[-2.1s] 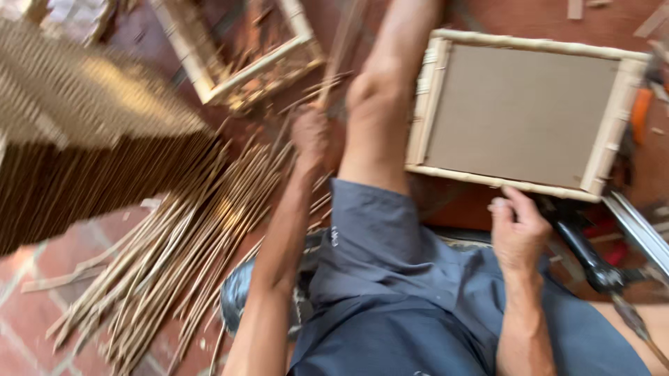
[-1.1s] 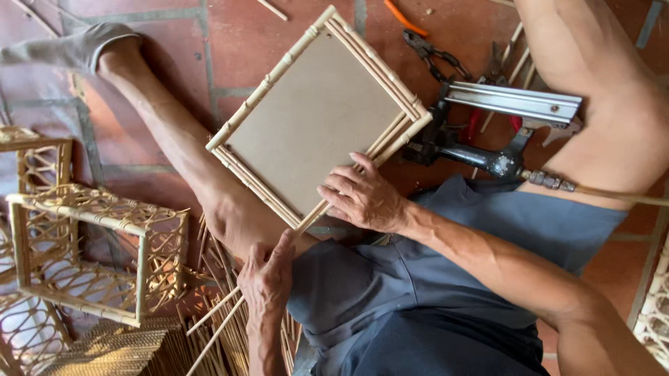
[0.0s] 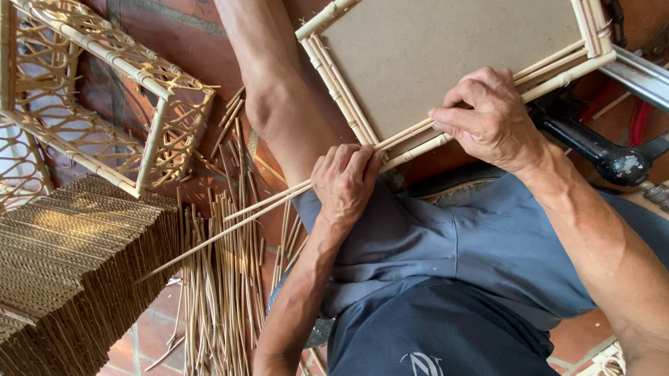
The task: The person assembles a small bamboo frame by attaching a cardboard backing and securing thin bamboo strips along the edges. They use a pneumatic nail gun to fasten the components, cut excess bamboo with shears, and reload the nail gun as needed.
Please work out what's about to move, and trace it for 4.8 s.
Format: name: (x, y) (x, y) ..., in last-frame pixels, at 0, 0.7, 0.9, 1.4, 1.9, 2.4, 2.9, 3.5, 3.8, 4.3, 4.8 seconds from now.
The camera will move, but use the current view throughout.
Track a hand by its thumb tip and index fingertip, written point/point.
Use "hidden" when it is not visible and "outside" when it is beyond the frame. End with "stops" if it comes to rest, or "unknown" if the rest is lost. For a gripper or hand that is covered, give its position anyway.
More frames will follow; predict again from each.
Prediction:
bamboo frame with cardboard backing: (455, 57) (455, 57) (455, 57) (455, 57) (455, 57) (455, 57) (455, 57) (455, 57) (455, 57) (455, 57) (459, 45)
pair of long thin bamboo strips: (361, 155) (330, 130) (328, 133) (344, 123) (345, 115) (384, 125) (384, 133) (268, 220) hidden hidden hidden
cut bamboo strip: hidden hidden hidden hidden hidden hidden hidden (474, 4) (474, 4) (474, 4) outside
red-handled shears: (622, 110) (622, 110) (622, 110) outside outside (484, 128) (451, 154) (407, 164) outside outside outside
left hand: (380, 154)/(370, 149) (321, 148)/(311, 144) (317, 153)/(307, 150) (333, 142)/(321, 138) (343, 119)/(331, 118) (407, 112)/(398, 116) (415, 116)/(404, 123) (353, 137)/(344, 141) (233, 183)/(233, 181) (345, 120)/(332, 105) outside
right hand: (435, 126)/(432, 117) outside (647, 6)/(659, 24) outside outside (470, 160)/(473, 132) (447, 182)/(449, 134) (406, 180)/(406, 163) (651, 62)/(658, 49) outside (564, 63)/(572, 35)

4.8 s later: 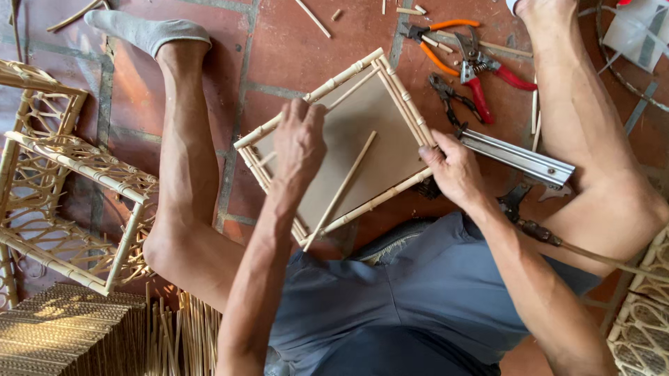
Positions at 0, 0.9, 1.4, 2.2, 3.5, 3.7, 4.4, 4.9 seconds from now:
bamboo frame with cardboard backing: (337, 146) (322, 134) (333, 129) (326, 131) (323, 137) (323, 138) (326, 138) (333, 138)
cut bamboo strip: (329, 108) (305, 90) (312, 82) (306, 85) (302, 90) (304, 91) (305, 91) (310, 90)
pneumatic nail gun: (502, 183) (502, 183) (502, 183) (502, 183) (428, 101) (426, 108) (426, 102) (409, 109)
left hand: (312, 115)/(320, 111) (307, 92)/(314, 79) (318, 72)/(324, 66) (316, 81)/(329, 66) (326, 90)/(338, 65) (327, 90)/(340, 66) (328, 86)/(341, 66) (317, 84)/(322, 59)
right hand: (421, 148)/(422, 130) (371, 57)/(376, 41) (378, 51)/(384, 34) (468, 174)/(491, 152) (433, 119)/(441, 97) (442, 122)/(414, 90) (439, 105)/(420, 86) (423, 104)/(402, 92)

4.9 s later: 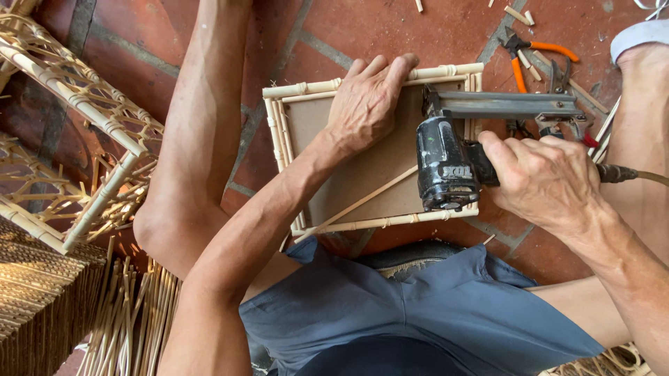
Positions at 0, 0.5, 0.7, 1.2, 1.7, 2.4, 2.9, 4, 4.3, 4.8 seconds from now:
bamboo frame with cardboard backing: (378, 149) (380, 149) (382, 147) (383, 145) (384, 156) (402, 179) stops
cut bamboo strip: (374, 89) (378, 81) (379, 79) (381, 78) (388, 86) (372, 156) (372, 138) (401, 153) stops
cut bamboo strip: (362, 201) (362, 201) (362, 201) (362, 201) (362, 201) (358, 232) hidden (389, 216) stops
pneumatic nail gun: (483, 155) (466, 157) (441, 150) (436, 153) (445, 209) (510, 292) (497, 292) (440, 230) (444, 223) (429, 245)
left hand: (388, 87)/(408, 61) (343, 91)/(366, 78) (347, 89)/(363, 77) (302, 84)/(288, 59) (309, 101)/(309, 87) (366, 243)/(380, 226) (442, 185)/(456, 153) (389, 255)/(398, 257) (405, 274)/(407, 264) (395, 288)/(398, 280)
right hand: (509, 162)/(492, 140) (480, 177)/(467, 141) (464, 162)/(448, 138) (451, 175)/(434, 133) (452, 240)/(455, 192) (512, 310)/(498, 299) (498, 303)/(488, 302) (431, 314)/(427, 272) (441, 311)/(426, 284) (630, 285)/(628, 278)

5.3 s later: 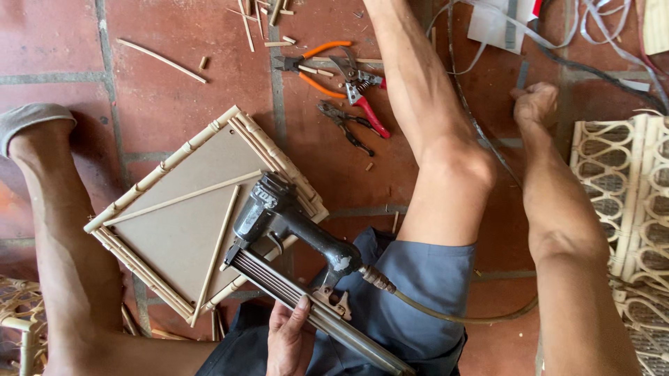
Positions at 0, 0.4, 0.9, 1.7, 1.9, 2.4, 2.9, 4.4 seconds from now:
pneumatic nail gun: (298, 238) (303, 234) (307, 192) (307, 193) (307, 195) (308, 196) (311, 195) (302, 203)
strip of nails: (523, 76) (536, 67) (294, 232) (291, 236) (290, 239) (289, 243) (288, 238) hidden
left hand: (303, 300)/(306, 286) (305, 294)/(307, 281) (320, 265)/(308, 238) (316, 269)/(309, 243) (314, 271)/(308, 249) (317, 277)/(309, 254) (315, 274)/(309, 245) (285, 251)/(304, 251)
right hand: (512, 90)/(522, 93) (538, 66)/(534, 68) (299, 247)/(284, 230) (285, 259)/(271, 239) (285, 260)/(277, 239) (284, 266)/(271, 247) (292, 259)/(273, 236) (328, 310)/(299, 261)

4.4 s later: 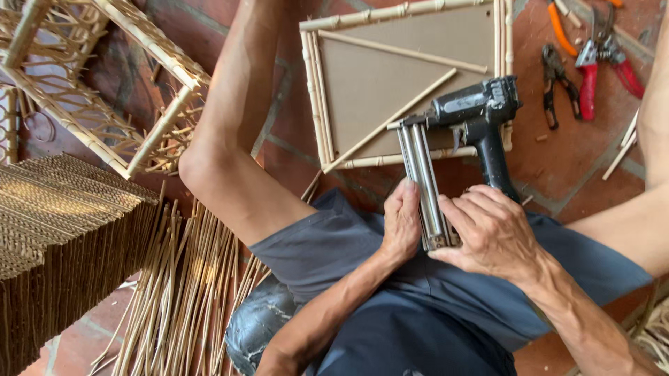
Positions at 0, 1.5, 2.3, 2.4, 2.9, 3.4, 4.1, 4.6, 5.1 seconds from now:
bamboo frame with cardboard backing: (408, 84) (412, 82) (412, 79) (413, 79) (412, 81) (413, 81) (416, 73) (417, 76) (427, 83)
cut bamboo strip: (401, 51) (410, 19) (410, 18) (410, 18) (410, 21) (412, 20) (411, 9) (413, 10) (424, 20)
pneumatic nail gun: (470, 146) outside outside outside outside outside outside (382, 11) (349, 26)
left hand: (412, 181)/(425, 191) (439, 18)/(468, 1) (446, 26)/(469, 3) (446, 26)/(470, 3) (445, 28)/(467, 6) (444, 11)/(445, 6) (376, 26)/(387, 22) (350, 33)/(347, 19) (346, 28)/(354, 28)
right hand: (431, 255)/(438, 196) (582, 125)/(605, 62) (537, 78)/(531, 49) (536, 77)/(530, 52) (527, 86)/(527, 53) (511, 83)/(502, 52) (461, 84)/(453, 52) (434, 77)/(420, 52) (399, 87)/(385, 69)

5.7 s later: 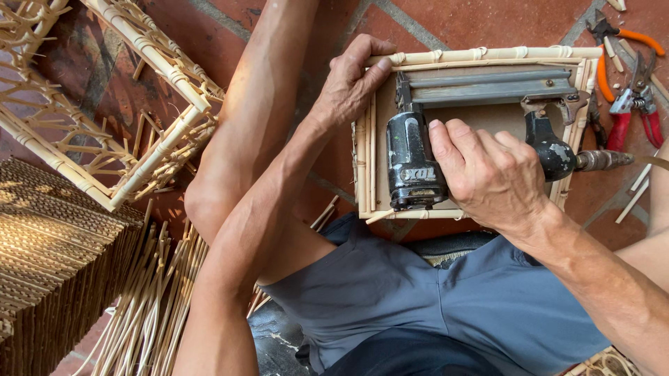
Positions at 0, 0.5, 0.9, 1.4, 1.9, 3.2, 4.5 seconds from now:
bamboo frame with cardboard backing: (473, 134) (472, 136) (470, 138) (469, 143) (437, 77) (450, 169) (457, 175)
cut bamboo strip: (481, 64) (478, 69) (485, 76) (491, 84) (387, 89) (501, 221) (501, 221)
cut bamboo strip: (382, 216) (382, 216) (382, 216) (382, 216) (382, 216) (454, 93) (455, 93)
pneumatic nail gun: (462, 138) (472, 167) (608, 302) (568, 333) (663, 324) outside outside
left hand: (390, 60)/(390, 51) (380, 51)/(385, 51) (375, 49)/(388, 48) (419, 64)/(413, 42) (359, 106)/(360, 120) (442, 111)/(418, 104) (405, 98)/(393, 102)
right hand: (450, 145)/(438, 122) (465, 175)/(449, 145) (553, 307)/(566, 254) (542, 337)/(538, 276) (588, 251)/(573, 236) (532, 86)/(534, 82) outside

